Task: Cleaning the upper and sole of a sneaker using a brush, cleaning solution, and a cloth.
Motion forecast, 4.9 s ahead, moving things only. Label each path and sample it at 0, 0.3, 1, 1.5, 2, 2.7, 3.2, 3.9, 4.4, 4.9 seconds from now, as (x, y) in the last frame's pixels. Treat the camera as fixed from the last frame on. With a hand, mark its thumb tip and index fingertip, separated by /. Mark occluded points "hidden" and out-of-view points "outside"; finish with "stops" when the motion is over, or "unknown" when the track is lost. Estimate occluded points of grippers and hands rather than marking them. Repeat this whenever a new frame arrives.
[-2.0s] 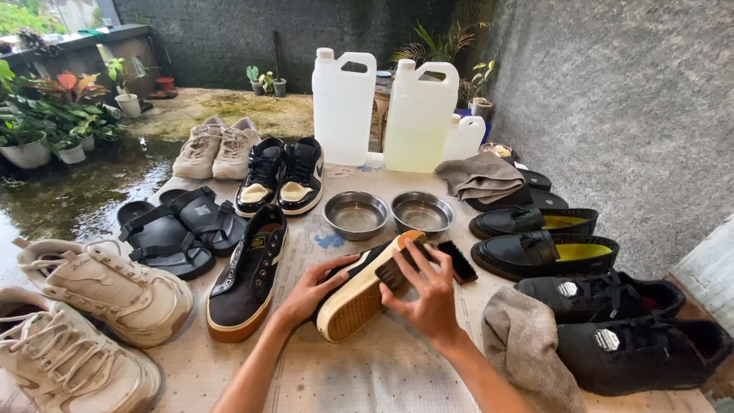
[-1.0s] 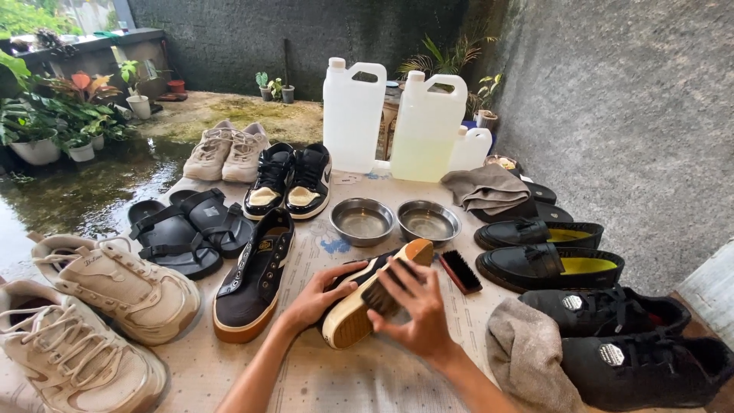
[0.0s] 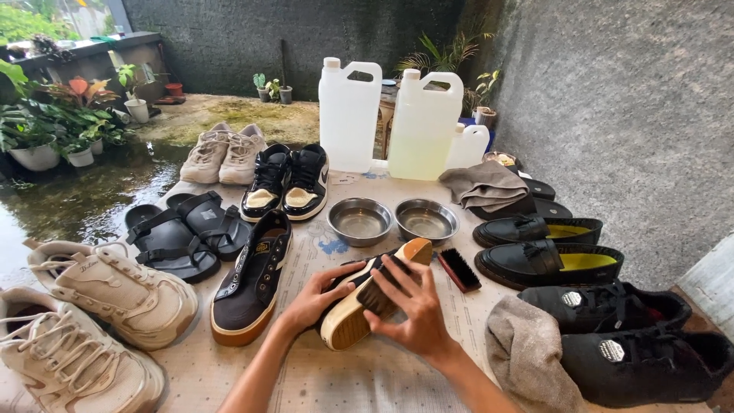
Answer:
dark wooden scrub brush: (382, 288) (393, 283) (387, 285) (392, 279) (399, 272) (380, 289) (382, 287) stops
right hand: (365, 315)/(376, 271) (374, 301)/(388, 263) (370, 305)/(381, 263) (370, 299)/(386, 261) (379, 291)/(397, 255) (364, 314)/(373, 271) (363, 311)/(371, 268) (367, 303)/(381, 263) stops

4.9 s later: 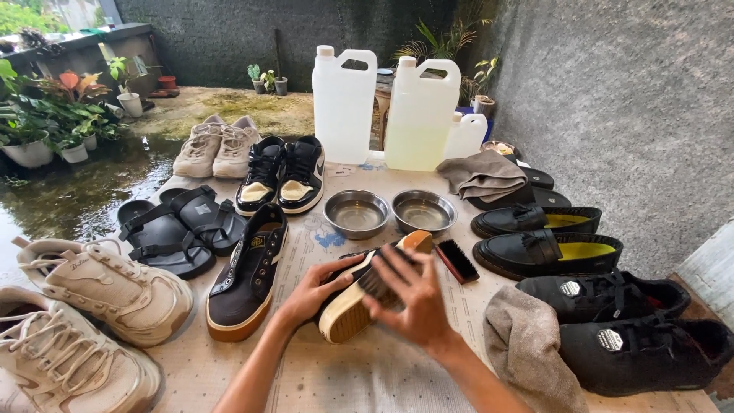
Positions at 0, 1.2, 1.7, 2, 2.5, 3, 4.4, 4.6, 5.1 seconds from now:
dark wooden scrub brush: (382, 278) (373, 287) (373, 284) (367, 292) (366, 292) (363, 303) (363, 292) (392, 267) (388, 269)
right hand: (364, 299)/(376, 257) (357, 316)/(368, 269) (355, 311)/(367, 266) (352, 323)/(360, 272) (351, 322)/(360, 274) (349, 336)/(353, 284) (349, 323)/(353, 274) (375, 289)/(390, 251) (372, 290)/(386, 253)

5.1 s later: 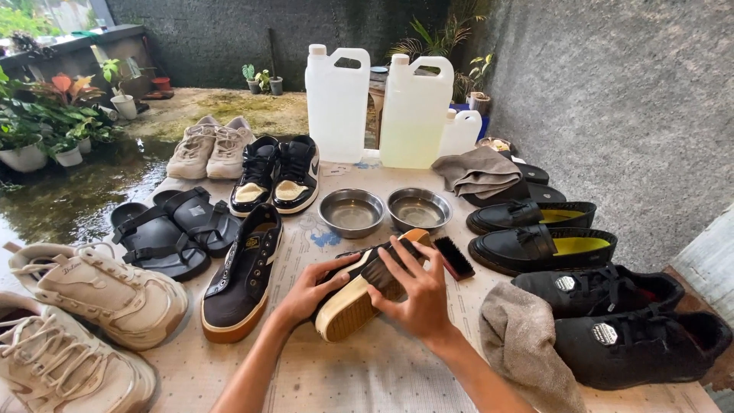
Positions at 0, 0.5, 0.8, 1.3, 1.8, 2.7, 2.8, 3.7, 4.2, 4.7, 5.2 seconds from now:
dark wooden scrub brush: (383, 266) (385, 265) (372, 279) (385, 266) (386, 266) (380, 269) (378, 270) (383, 268) (380, 272) (375, 279) (364, 295)
right hand: (367, 288)/(381, 251) (369, 284)/(386, 247) (354, 301)/(365, 260) (368, 289)/(381, 248) (370, 288)/(385, 248) (364, 291)/(375, 250) (361, 291)/(375, 251) (366, 287)/(381, 249) (364, 294)/(376, 253) (359, 306)/(367, 262) (350, 324)/(351, 277)

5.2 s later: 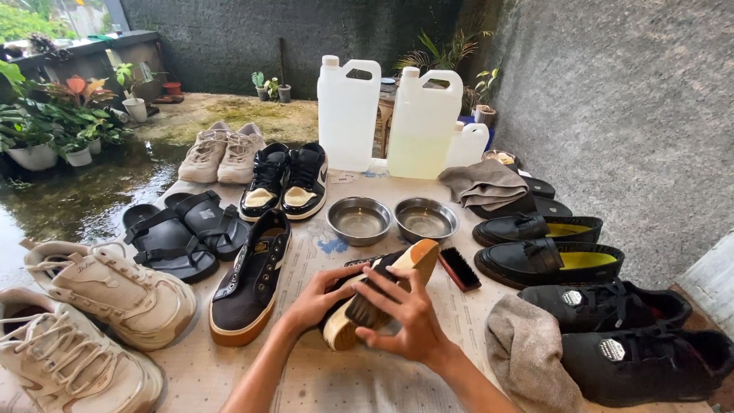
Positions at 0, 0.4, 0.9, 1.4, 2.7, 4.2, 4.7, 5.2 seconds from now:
dark wooden scrub brush: (372, 303) (383, 287) (384, 281) (396, 272) (427, 257) (453, 249) (448, 253) (432, 261)
left hand: (359, 286)/(369, 264) (358, 286)/(370, 263) (358, 287)/(369, 263) (358, 286)/(369, 263) (360, 289)/(370, 265) (371, 306)/(383, 280) stops
right hand: (356, 332)/(359, 284) (365, 310)/(375, 268) (366, 305)/(378, 264) (378, 295)/(392, 256) (413, 276)/(420, 245) (440, 266)/(447, 236) (437, 270)/(442, 240) (417, 278)/(421, 247)

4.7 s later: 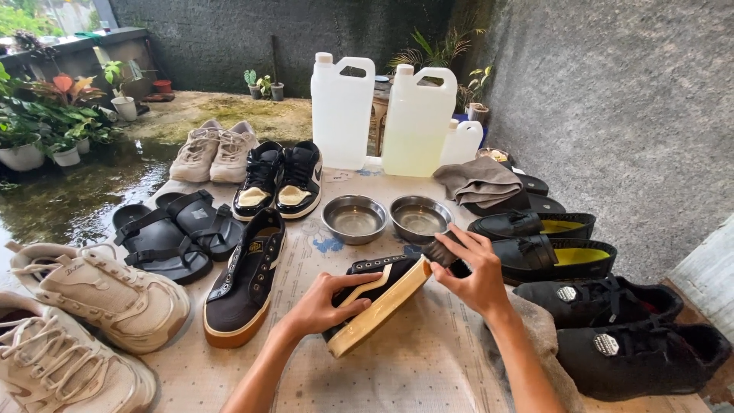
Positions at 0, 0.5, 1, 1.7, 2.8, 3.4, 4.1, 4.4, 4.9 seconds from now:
dark wooden scrub brush: (444, 250) (429, 259) (390, 285) (380, 290) (415, 261) (401, 270) (406, 264) (380, 287) (397, 260)
left hand: (368, 302)/(381, 278) (368, 301)/(379, 275) (363, 293)/(376, 272) (359, 285)/(371, 269) (357, 283)/(367, 265) (359, 286)/(369, 267) stops
right hand: (434, 267)/(438, 237) (414, 276)/(417, 245) (379, 310)/(382, 274) (363, 311)/(370, 269) (400, 276)/(413, 244) (384, 289)/(390, 252) (388, 277)/(400, 245) (362, 308)/(367, 269) (379, 280)/(390, 248)

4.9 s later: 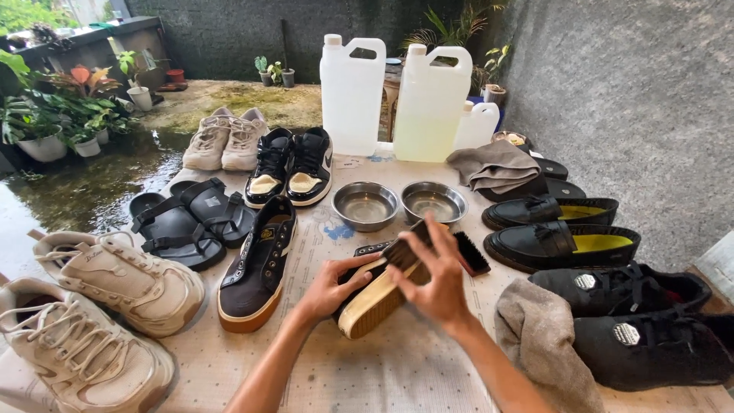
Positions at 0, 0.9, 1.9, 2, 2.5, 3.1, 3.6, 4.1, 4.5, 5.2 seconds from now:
dark wooden scrub brush: (407, 249) (428, 242) (412, 263) (410, 261) (417, 258) (404, 264) (400, 267) (415, 256) (403, 263) (433, 241)
right hand: (389, 269)/(400, 236) (413, 261)/(427, 229) (394, 286)/(398, 252) (394, 283)/(399, 248) (397, 278)/(405, 244) (388, 286)/(394, 251) (384, 293)/(388, 259) (395, 274)/(406, 240) (386, 284)/(395, 249) (415, 255)/(432, 224)

